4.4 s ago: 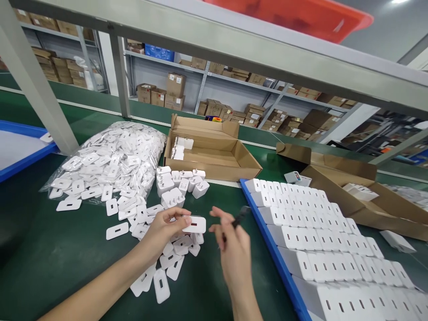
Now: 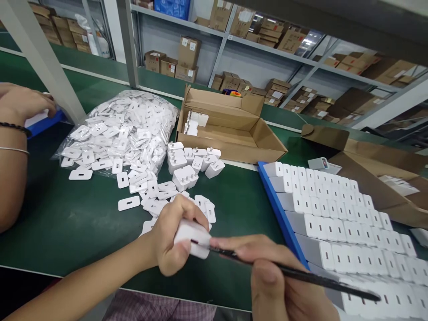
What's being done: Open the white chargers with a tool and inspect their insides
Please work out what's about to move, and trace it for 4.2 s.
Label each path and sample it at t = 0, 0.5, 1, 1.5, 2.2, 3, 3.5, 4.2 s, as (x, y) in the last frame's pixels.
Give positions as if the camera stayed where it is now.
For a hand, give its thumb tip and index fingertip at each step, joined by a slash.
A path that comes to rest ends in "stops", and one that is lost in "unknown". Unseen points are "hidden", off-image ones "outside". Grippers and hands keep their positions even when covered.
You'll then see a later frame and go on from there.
black tweezers: (291, 272) (263, 252) stops
white USB charger: (193, 239) (203, 225) (225, 217) (222, 216) (229, 242) outside (239, 287) (257, 307)
left hand: (197, 238)/(193, 224) (202, 230)/(196, 213) (225, 224)/(221, 203) (222, 223)/(222, 205) (228, 245)/(215, 213) (208, 223)/(207, 226) (220, 293)/(235, 262) (223, 269)/(243, 295)
right hand: (271, 256)/(244, 264) (224, 226)/(217, 207) (236, 223)/(234, 206) (231, 224)/(226, 205) (238, 256)/(225, 254) outside (263, 309)/(253, 303) outside

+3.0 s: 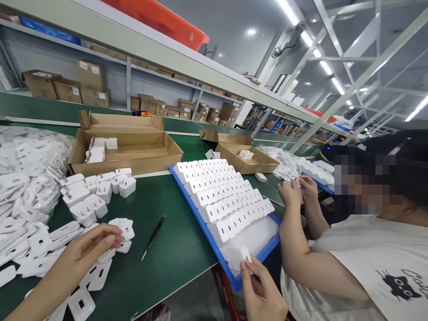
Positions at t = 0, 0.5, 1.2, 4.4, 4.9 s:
white USB charger: (243, 258) (152, 266) (150, 267) hidden hidden
white USB charger: hidden hidden hidden (72, 189) (95, 210)
left hand: (114, 231)/(121, 235) (144, 285)/(151, 249) (116, 259)/(149, 269) (71, 196)/(72, 181) (100, 219)/(105, 201)
right hand: (245, 268)/(244, 263) (162, 266)/(157, 269) (166, 284)/(159, 277) (124, 229)/(127, 218) (145, 221)/(142, 225)

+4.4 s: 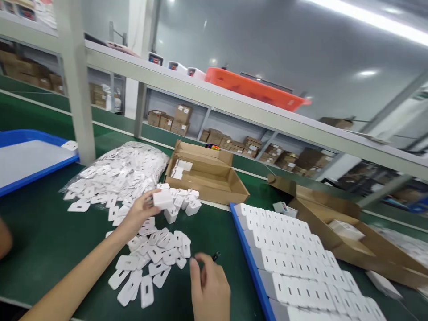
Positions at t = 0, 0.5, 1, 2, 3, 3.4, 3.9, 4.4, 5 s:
black tweezers: (215, 257) (215, 257) (215, 257) (215, 257) (215, 257) (215, 257) (231, 242) (217, 253) (213, 270)
white USB charger: (163, 199) (173, 222) (180, 241) (183, 245) (184, 243) (184, 244) (185, 245) (183, 243) (182, 242)
left hand: (163, 204)/(164, 193) (176, 232)/(178, 218) (181, 254)/(186, 230) (182, 265)/(188, 237) (185, 242)/(193, 233) (181, 247)/(190, 235) stops
right hand: (186, 252)/(189, 242) (193, 253)/(190, 256) (197, 241)/(193, 240) (188, 254)/(180, 244) (190, 240)/(186, 234) (206, 267)/(210, 283) (227, 252)/(222, 254) (207, 253)/(206, 253) (194, 260)/(194, 255)

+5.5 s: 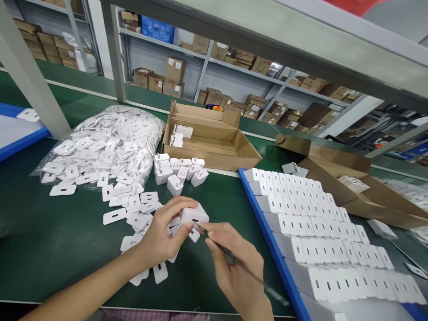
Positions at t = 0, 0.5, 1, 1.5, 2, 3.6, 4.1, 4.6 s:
black tweezers: (237, 261) (211, 242) stops
white USB charger: (195, 216) (196, 222) (195, 224) (194, 221) (249, 278) hidden hidden hidden
white slotted cover plate: (195, 219) (196, 226) (195, 225) (194, 221) (267, 281) hidden hidden hidden
left hand: (192, 219)/(199, 207) (193, 226)/(202, 215) (194, 223)/(203, 214) (195, 210)/(201, 210) (196, 231)/(206, 244) (190, 229)/(188, 230) (192, 224)/(193, 232) (194, 214)/(188, 189)
right hand: (211, 243)/(207, 245) (217, 223)/(217, 208) (202, 214)/(197, 210) (198, 224)/(197, 210) (274, 283)/(269, 283) unknown

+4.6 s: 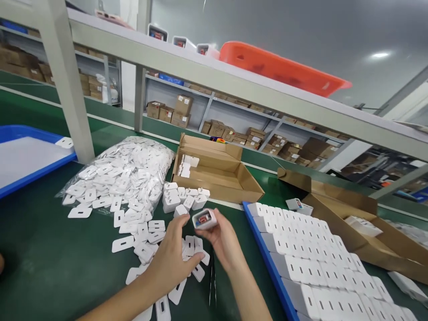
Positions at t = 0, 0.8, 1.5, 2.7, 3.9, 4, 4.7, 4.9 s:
white USB charger: (205, 219) (191, 250) (190, 259) (205, 256) outside outside outside hidden
white slotted cover plate: hidden (218, 252) (198, 255) (207, 263) outside outside hidden hidden
left hand: (197, 248)/(192, 221) (205, 266)/(202, 249) (202, 266)/(201, 260) (205, 260)/(202, 238) (185, 270)/(210, 274) (185, 269)/(210, 276) (187, 272)/(202, 270) (187, 269)/(202, 272)
right hand: (210, 210)/(199, 212) (215, 248)/(206, 243) (200, 266)/(191, 246) (212, 254)/(203, 251) outside outside outside outside

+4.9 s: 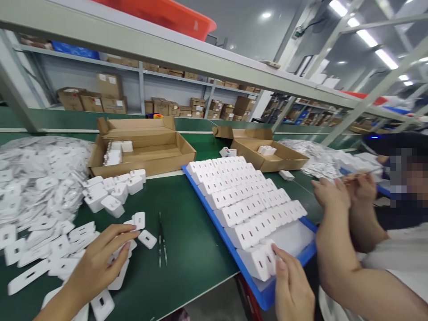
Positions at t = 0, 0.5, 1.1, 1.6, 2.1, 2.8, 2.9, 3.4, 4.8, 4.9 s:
white USB charger: hidden hidden (139, 186) (96, 224) (120, 223) (125, 228) (124, 227) (123, 224) (125, 210) (125, 210)
white slotted cover plate: hidden hidden hidden (139, 214) (138, 210) (134, 221) (134, 221) (135, 204) (126, 210) (126, 211)
left hand: (127, 243)/(141, 237) (121, 225)/(134, 223) (135, 224)/(123, 194) (112, 218)/(105, 206) (127, 223)/(131, 209) (121, 229)/(132, 220) (122, 229)/(131, 220) (133, 225)/(130, 213) (123, 212)/(122, 199) (123, 208)/(124, 202)
right hand: (280, 261)/(272, 247) (136, 199)/(133, 182) (138, 182)/(135, 188) (140, 215)/(131, 214) (132, 196)/(133, 201) (122, 225)/(125, 233) (121, 225)/(126, 233) (136, 199)/(136, 194) (125, 205)/(126, 201) (125, 205)/(126, 201)

